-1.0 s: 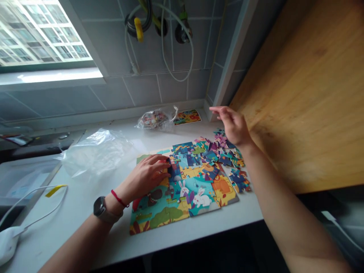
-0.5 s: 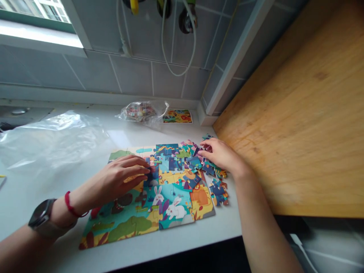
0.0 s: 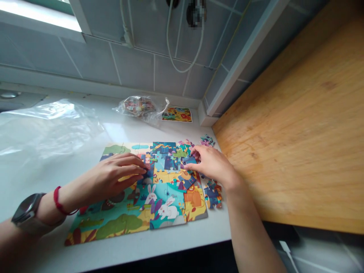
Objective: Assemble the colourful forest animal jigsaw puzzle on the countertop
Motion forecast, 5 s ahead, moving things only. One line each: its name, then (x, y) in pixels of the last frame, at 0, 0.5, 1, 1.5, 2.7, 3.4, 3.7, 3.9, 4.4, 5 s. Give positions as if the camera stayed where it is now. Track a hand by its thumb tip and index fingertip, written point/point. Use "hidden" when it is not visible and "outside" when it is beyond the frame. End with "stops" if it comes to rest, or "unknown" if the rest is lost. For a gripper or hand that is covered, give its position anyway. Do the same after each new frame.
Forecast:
orange and brown puzzle piece: hidden hidden hidden hidden hidden hidden hidden hidden (191, 171) (194, 161)
left hand: (139, 177)/(146, 176) (138, 178)/(145, 179) (139, 180)/(145, 181) (140, 181)/(146, 181) (141, 216)/(154, 210) (142, 213)/(153, 210) (143, 213)/(153, 207) (143, 211)/(153, 207) (143, 211)/(154, 207) (138, 195)/(147, 191)
right hand: (185, 168)/(191, 158) (197, 152)/(199, 139) (185, 167)/(183, 156) (184, 153)/(187, 150) (201, 206)/(193, 187) (197, 191)/(193, 178) (218, 169)/(213, 168) (200, 172)/(197, 167) (183, 172)/(180, 158) (192, 163)/(193, 153)

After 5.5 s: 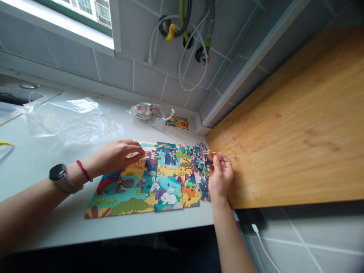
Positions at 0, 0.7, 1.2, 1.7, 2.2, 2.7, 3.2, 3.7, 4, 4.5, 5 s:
orange and brown puzzle piece: (211, 156) (227, 173) (226, 175) (224, 173) (225, 169) (226, 169) (225, 169) (213, 163) (209, 162) (218, 169) hidden
blue puzzle piece with orange patch: hidden hidden hidden hidden hidden hidden (203, 190) (197, 209) (145, 187) (125, 187) (121, 191)
left hand: (145, 156)/(143, 158) (190, 169)/(191, 165) (207, 177)/(213, 177) (204, 170)/(209, 167) (201, 198)/(211, 186) (200, 182)/(204, 176) (206, 195)/(209, 188) (191, 210)/(204, 208) (135, 189)/(154, 186) (115, 191)/(128, 187) (113, 194)/(128, 189)
right hand: (216, 157)/(218, 155) (230, 170)/(228, 169) (230, 170)/(227, 169) (229, 170)/(225, 168) (231, 168)/(226, 163) (233, 167)/(228, 162) (232, 167)/(227, 162) (218, 166)/(212, 161) (212, 167)/(206, 162) (219, 173)/(213, 167) (202, 176)/(202, 169)

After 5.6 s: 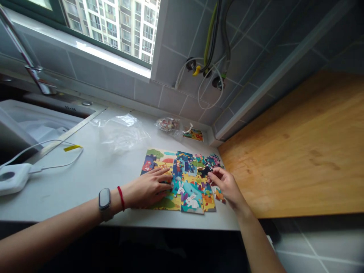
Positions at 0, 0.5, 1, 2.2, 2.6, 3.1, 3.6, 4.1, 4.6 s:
blue puzzle piece with orange patch: hidden hidden (159, 187) (174, 176) (176, 173) (176, 173) (172, 180) (161, 189) (157, 188)
dark blue puzzle piece: (204, 171) (170, 163) (167, 166) (164, 161) stops
left hand: (164, 193)/(173, 191) (171, 191)/(171, 189) (162, 174)/(164, 168) (159, 164)/(160, 163) (159, 164)/(160, 164) (158, 164)/(160, 164) (159, 165)/(161, 164) stops
right hand: (208, 172)/(211, 175) (171, 162)/(173, 160) (172, 167)/(169, 166) (171, 179)/(172, 171) (173, 175)/(172, 167) (173, 175)/(171, 167) (169, 183)/(168, 173) (160, 193)/(159, 182) (159, 192)/(160, 180)

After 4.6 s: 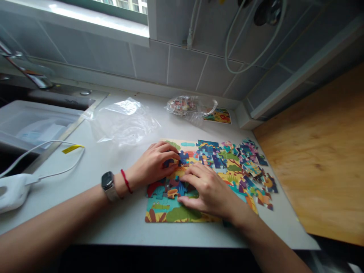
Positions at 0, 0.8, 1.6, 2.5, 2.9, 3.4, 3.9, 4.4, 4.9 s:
blue puzzle piece with orange patch: (175, 191) (183, 182) stops
dark blue puzzle piece: (184, 159) (184, 159) (184, 159) (184, 159) (184, 159) (184, 158) (184, 158) (192, 148) (191, 150)
blue patterned puzzle piece: hidden hidden hidden (266, 172) (273, 163) (187, 153) (173, 144) (175, 147) (176, 148)
left hand: (176, 164)/(178, 163) (179, 171)/(182, 164) (180, 189)/(185, 174) (176, 162)/(179, 159) (178, 168)/(181, 165) (180, 169)/(185, 151) (172, 150)/(175, 140) (173, 155)/(176, 143) (173, 156)/(176, 144)
right hand: (179, 198)/(178, 182) (244, 165)/(239, 158) (266, 183)/(258, 166) (263, 179)/(261, 171) (278, 166)/(274, 164) (189, 159)/(193, 153) (185, 167)/(183, 152) (189, 151)/(191, 142) (190, 153)/(190, 144)

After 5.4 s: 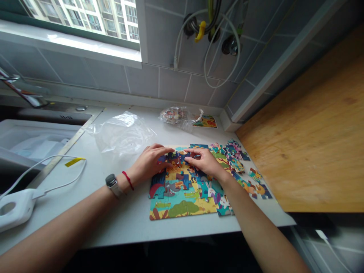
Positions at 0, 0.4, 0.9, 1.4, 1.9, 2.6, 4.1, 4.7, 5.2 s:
left hand: (170, 162)/(173, 152) (171, 163)/(173, 153) (174, 167)/(177, 158) (177, 174)/(182, 166) (179, 176)/(182, 169) (188, 187)/(191, 168) (183, 176)/(187, 167) (173, 161)/(173, 161) (174, 164)/(175, 164)
right hand: (185, 158)/(182, 151) (185, 159)/(183, 152) (185, 159)/(182, 152) (185, 158)/(182, 154) (190, 162)/(188, 151) (205, 171)/(200, 159) (251, 193)/(245, 171) (252, 196)/(256, 189) (254, 188)/(253, 180)

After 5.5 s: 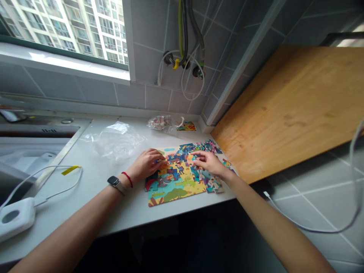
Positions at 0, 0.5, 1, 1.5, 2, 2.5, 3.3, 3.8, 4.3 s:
blue puzzle piece with orange patch: (172, 177) (172, 177) (172, 185) stops
yellow-orange puzzle piece: (192, 159) (178, 165) (176, 167) (175, 167) (177, 168) (180, 167) (181, 167) stops
left hand: (166, 162)/(166, 163) (170, 181)/(171, 173) (171, 182)/(170, 180) (170, 179)/(174, 171) (170, 180)/(174, 172) (169, 173)/(171, 169) (168, 170)/(169, 167) stops
right hand: (192, 163)/(190, 156) (180, 164)/(178, 162) (177, 165)/(175, 164) (176, 164)/(174, 163) (177, 174)/(176, 163) (183, 170)/(182, 165) (185, 169)/(182, 165) (186, 170)/(185, 164) (187, 172)/(188, 167)

